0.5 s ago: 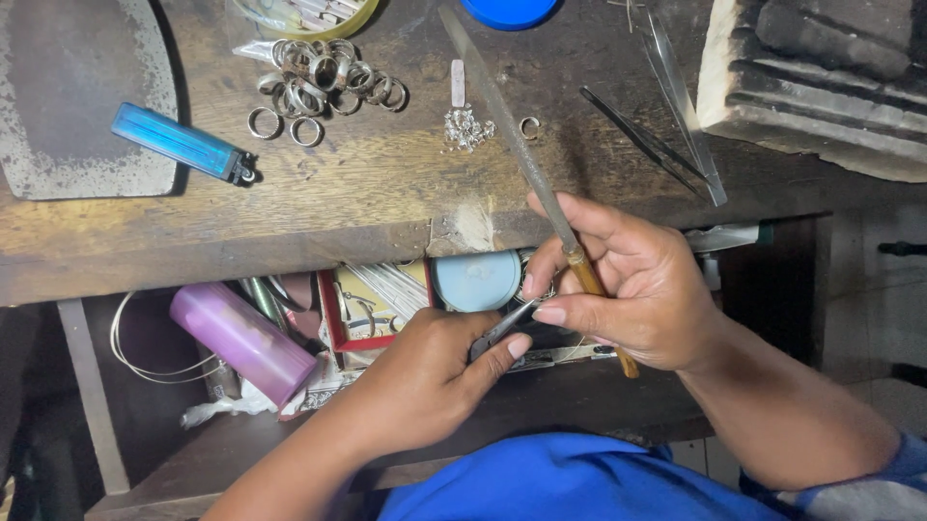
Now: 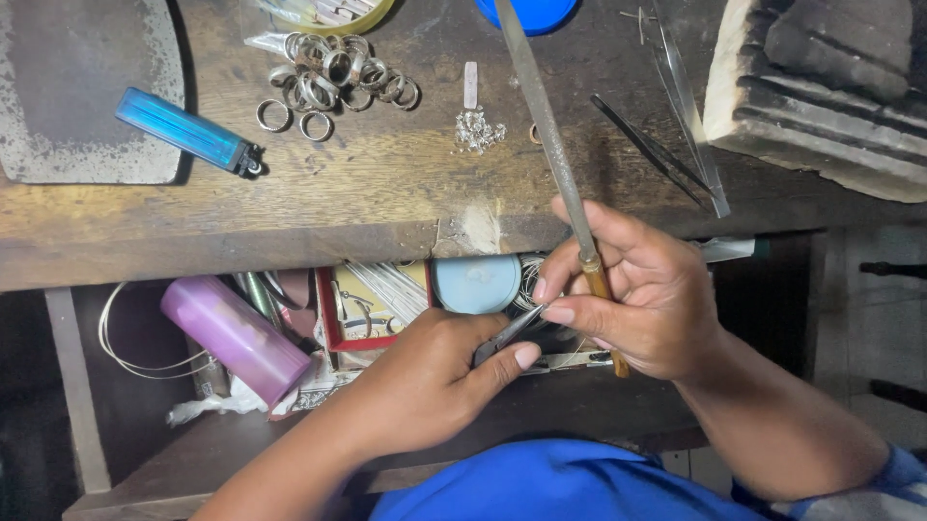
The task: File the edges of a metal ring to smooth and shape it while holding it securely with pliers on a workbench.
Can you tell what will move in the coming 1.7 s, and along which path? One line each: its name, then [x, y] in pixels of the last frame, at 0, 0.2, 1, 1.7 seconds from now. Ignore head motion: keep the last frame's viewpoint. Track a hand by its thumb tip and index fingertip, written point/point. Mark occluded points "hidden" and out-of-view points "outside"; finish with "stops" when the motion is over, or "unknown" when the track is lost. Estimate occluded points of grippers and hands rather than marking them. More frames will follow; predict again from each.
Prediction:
metal file with wooden handle: [566, 182] [563, 182] [604, 136] [615, 168]
small metal pliers: [498, 340] [495, 341] [485, 319] [489, 330]
left hand: [534, 351]/[495, 375] [532, 350]/[490, 374] [515, 322]/[469, 358] [521, 326]/[518, 336]
right hand: [549, 315]/[567, 198] [548, 316]/[568, 199] [598, 235]/[624, 151] [603, 251]/[615, 169]

